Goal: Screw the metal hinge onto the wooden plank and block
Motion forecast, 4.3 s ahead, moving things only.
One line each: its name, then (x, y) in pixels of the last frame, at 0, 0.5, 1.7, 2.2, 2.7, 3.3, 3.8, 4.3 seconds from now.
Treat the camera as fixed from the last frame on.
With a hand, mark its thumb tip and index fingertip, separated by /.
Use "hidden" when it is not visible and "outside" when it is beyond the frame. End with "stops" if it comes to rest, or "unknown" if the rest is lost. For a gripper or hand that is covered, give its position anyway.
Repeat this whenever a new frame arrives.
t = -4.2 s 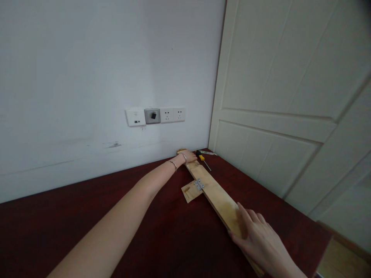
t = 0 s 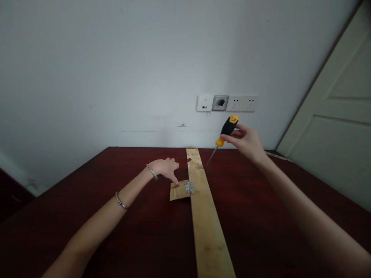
black and yellow screwdriver: (221, 141) (200, 154) (196, 158) stops
left hand: (177, 186)/(176, 171) (185, 205)/(187, 184) (185, 204)/(186, 185) (185, 205)/(186, 185) (185, 204)/(186, 185) (185, 205)/(186, 185) (185, 199)/(190, 175) (193, 144)/(195, 137)
right hand: (221, 135)/(223, 128) (199, 150)/(204, 135) (194, 156)/(198, 139) (196, 156)/(198, 139) (195, 157)/(197, 139) (198, 155)/(196, 138) (195, 156)/(194, 143) (194, 155)/(193, 140)

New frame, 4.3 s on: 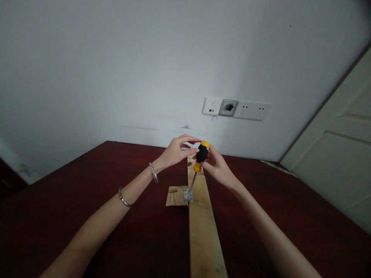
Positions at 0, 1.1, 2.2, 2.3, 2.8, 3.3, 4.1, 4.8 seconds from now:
left hand: (199, 150)/(201, 143) (178, 187)/(180, 186) (178, 189)/(179, 189) stops

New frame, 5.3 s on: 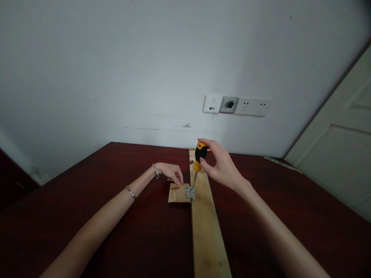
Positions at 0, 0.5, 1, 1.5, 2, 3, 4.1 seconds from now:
black and yellow screwdriver: (198, 164) (197, 164) (197, 165) (199, 165) (199, 165) (200, 160) (209, 160)
left hand: (180, 187)/(181, 187) (180, 187)/(181, 187) (180, 187)/(181, 187) (180, 187)/(181, 187) (180, 187)/(181, 187) (179, 188)/(181, 187) (192, 189)/(193, 190)
right hand: (201, 159)/(196, 141) (198, 159)/(196, 142) (198, 159)/(197, 145) (201, 158)/(198, 142) (199, 158)/(198, 142) (204, 154)/(203, 136) (210, 153)/(207, 134)

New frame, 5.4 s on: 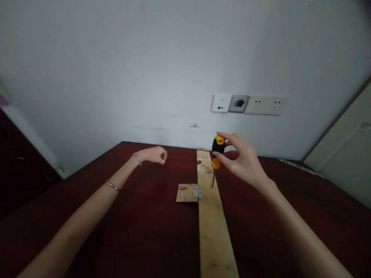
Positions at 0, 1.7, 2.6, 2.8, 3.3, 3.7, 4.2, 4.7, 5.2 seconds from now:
black and yellow screwdriver: (216, 161) (213, 165) (207, 169) (207, 169) (205, 170) (205, 171) (206, 170) (207, 172) (208, 173)
left hand: (162, 162)/(163, 162) (148, 164)/(148, 163) (187, 202)/(194, 181) (190, 206)/(194, 184) (190, 207)/(193, 186) stops
right hand: (218, 153)/(215, 135) (214, 155)/(213, 138) (210, 161)/(208, 141) (209, 162)/(206, 141) (208, 163)/(205, 143) (208, 164)/(205, 144) (208, 165)/(206, 143) (209, 166)/(204, 145) (209, 164)/(204, 146)

